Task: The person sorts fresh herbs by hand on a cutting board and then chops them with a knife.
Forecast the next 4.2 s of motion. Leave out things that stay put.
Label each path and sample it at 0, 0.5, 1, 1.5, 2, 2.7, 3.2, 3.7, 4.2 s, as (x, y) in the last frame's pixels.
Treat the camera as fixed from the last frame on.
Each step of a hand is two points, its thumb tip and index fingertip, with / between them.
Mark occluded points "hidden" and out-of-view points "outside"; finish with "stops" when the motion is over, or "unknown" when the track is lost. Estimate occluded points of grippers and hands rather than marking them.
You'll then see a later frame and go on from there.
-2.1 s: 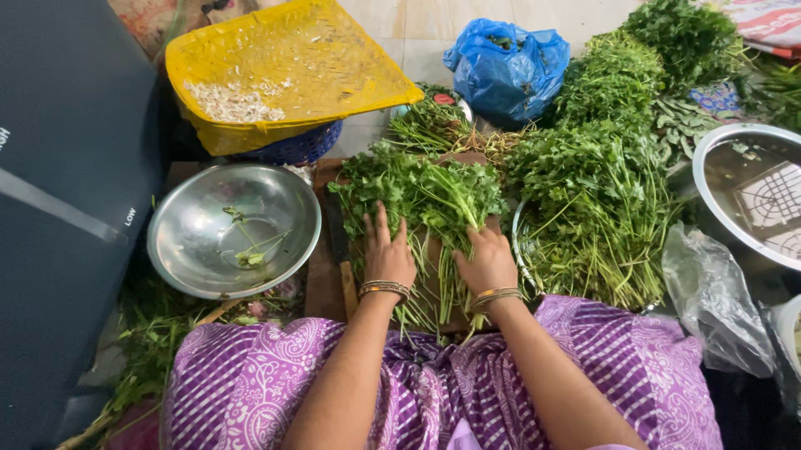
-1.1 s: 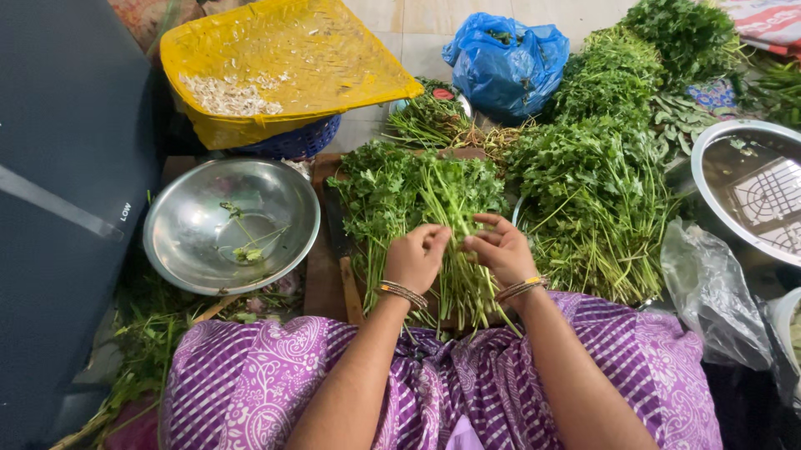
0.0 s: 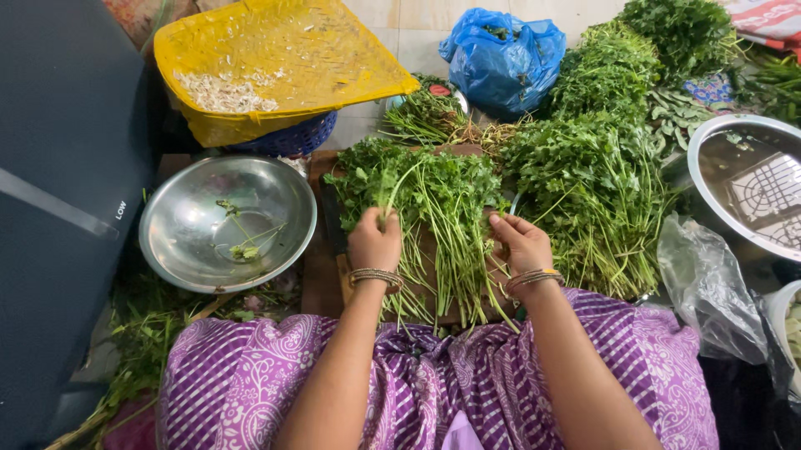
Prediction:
left hand: (394, 215)/(393, 214) (413, 258)/(433, 249) (425, 237)/(421, 227) (396, 245)/(420, 217) (407, 238)/(417, 224) (413, 238)/(409, 224) (411, 244)/(418, 225) (408, 248)/(400, 206) (407, 245)/(388, 204)
right hand: (494, 218)/(493, 219) (522, 212)/(519, 207) (450, 251)/(458, 224) (483, 231)/(494, 216) (448, 254)/(435, 244) (486, 230)/(483, 217) (550, 221)/(555, 204) (468, 236)/(480, 206) (508, 219)/(511, 201)

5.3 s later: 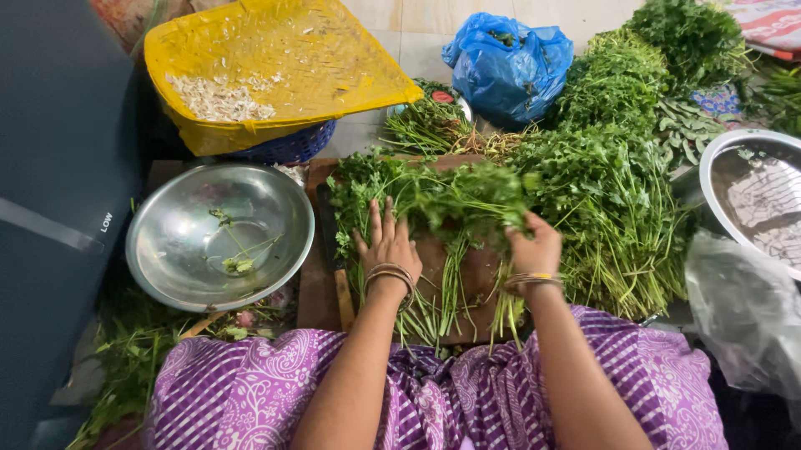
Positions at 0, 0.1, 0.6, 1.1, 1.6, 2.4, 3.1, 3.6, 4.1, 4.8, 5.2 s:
bunch of green coriander: (432, 212) (432, 213) (403, 214) (401, 212) (409, 216) (385, 219) (391, 228) (391, 231) (392, 222) stops
left hand: (411, 245)/(404, 212) (409, 244)/(395, 213) (412, 240)/(391, 216) (418, 234)/(388, 206) (424, 220)/(424, 217) (394, 218)/(384, 210) (385, 227)/(395, 206) (406, 228)/(399, 207) (403, 248)/(400, 201) (415, 229)/(384, 200) (401, 222)/(373, 203)
right hand: (508, 232)/(515, 213) (529, 223)/(534, 206) (600, 220)/(588, 216) (713, 219)/(701, 210) (456, 240)/(456, 222) (464, 227)/(467, 206) (438, 275)/(430, 263) (427, 262)/(432, 241) (436, 243)/(432, 237) (438, 243)/(431, 240) (454, 242)/(456, 228)

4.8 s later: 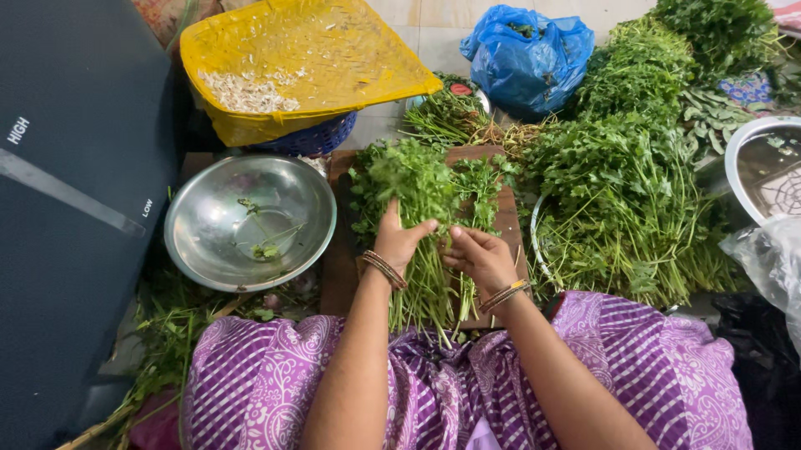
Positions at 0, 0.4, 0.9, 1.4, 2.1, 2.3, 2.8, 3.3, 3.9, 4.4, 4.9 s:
left hand: (435, 221)/(405, 193) (421, 214)/(395, 196) (427, 213)/(415, 195) (407, 204)/(396, 187) (398, 204)/(394, 194) (402, 200)/(400, 195) (410, 214)/(401, 188) (415, 200)/(396, 197) (451, 219)/(452, 231) (453, 226)/(456, 237) (411, 206)/(410, 224)
right hand: (458, 234)/(451, 231) (474, 233)/(476, 219) (469, 236)/(457, 227) (495, 244)/(490, 235) (627, 228)/(633, 210) (578, 244)/(590, 205) (454, 270)/(450, 244) (508, 217)/(478, 224) (462, 250)/(451, 242) (453, 251)/(453, 243) (470, 237)/(460, 255)

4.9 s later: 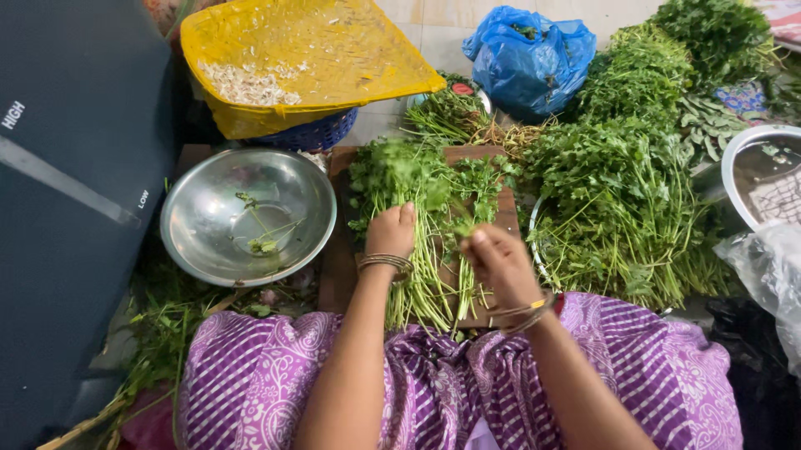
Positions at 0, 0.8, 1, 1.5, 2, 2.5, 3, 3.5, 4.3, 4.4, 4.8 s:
bunch of green coriander: (405, 207) (407, 209) (406, 210) (407, 212) (402, 207) (417, 212) (410, 215) (420, 222) (419, 213) stops
left hand: (413, 204)/(411, 222) (423, 207)/(427, 214) (416, 227)/(403, 236) (407, 238)/(401, 235) (425, 235)/(419, 230) (437, 225)/(418, 223) (463, 267)/(472, 263) (466, 276)/(464, 256) (469, 266)/(464, 246) (465, 260)/(463, 243) (444, 255)/(444, 247)
right hand: (473, 236)/(463, 253) (450, 255)/(449, 259) (529, 223)/(526, 214) (433, 270)/(436, 262) (425, 286)/(425, 278) (503, 275)/(502, 261) (575, 267)/(569, 252) (536, 276)/(520, 272) (517, 272)/(526, 247) (499, 281)/(491, 263) (525, 263)/(515, 255)

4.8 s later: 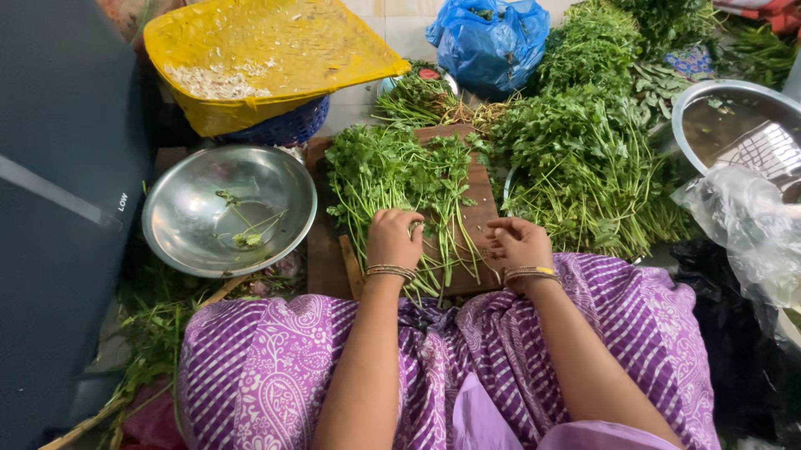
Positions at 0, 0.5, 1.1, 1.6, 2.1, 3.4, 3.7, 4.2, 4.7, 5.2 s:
left hand: (421, 227)/(420, 220) (414, 235)/(420, 224) (432, 231)/(433, 213) (430, 231)/(430, 211) (427, 230)/(416, 200) (439, 232)/(443, 215) (432, 248)/(445, 248) (440, 255)/(446, 254) (414, 249)/(417, 253) (419, 247)/(418, 236)
right hand: (495, 227)/(486, 222) (481, 229)/(485, 230) (467, 243)/(454, 234) (458, 245)/(450, 238) (508, 217)/(504, 208) (513, 231)/(518, 221) (461, 262)/(457, 254) (455, 269)/(472, 264) (468, 247)/(465, 243) (439, 255)/(446, 253)

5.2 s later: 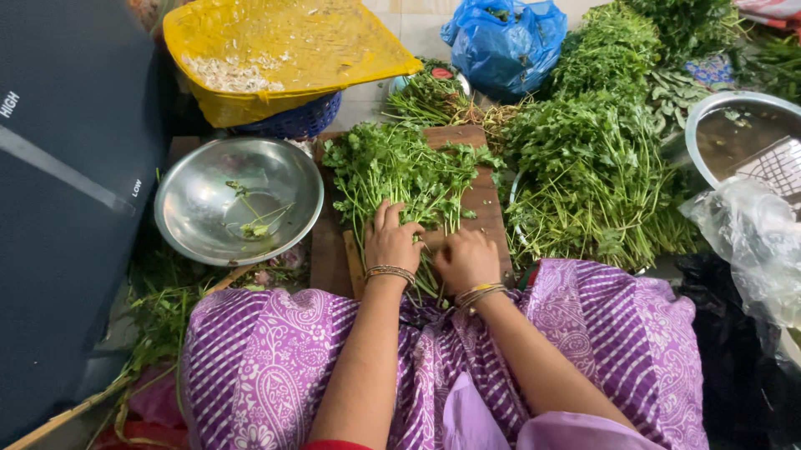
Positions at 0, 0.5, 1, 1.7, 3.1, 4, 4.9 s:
few coriander sprigs: (453, 185) (453, 185) (458, 185) (616, 150) hidden hidden hidden
left hand: (422, 243)/(421, 233) (416, 230)/(419, 220) (415, 228)/(402, 207) (413, 230)/(393, 206) (409, 229)/(368, 185) (402, 231)/(372, 189) (402, 234)/(374, 192)
right hand: (442, 253)/(449, 251) (502, 249)/(490, 234) (467, 245)/(472, 231) (644, 193)/(659, 186) (484, 217)/(494, 201) (423, 244)/(413, 215) (469, 265)/(464, 235)

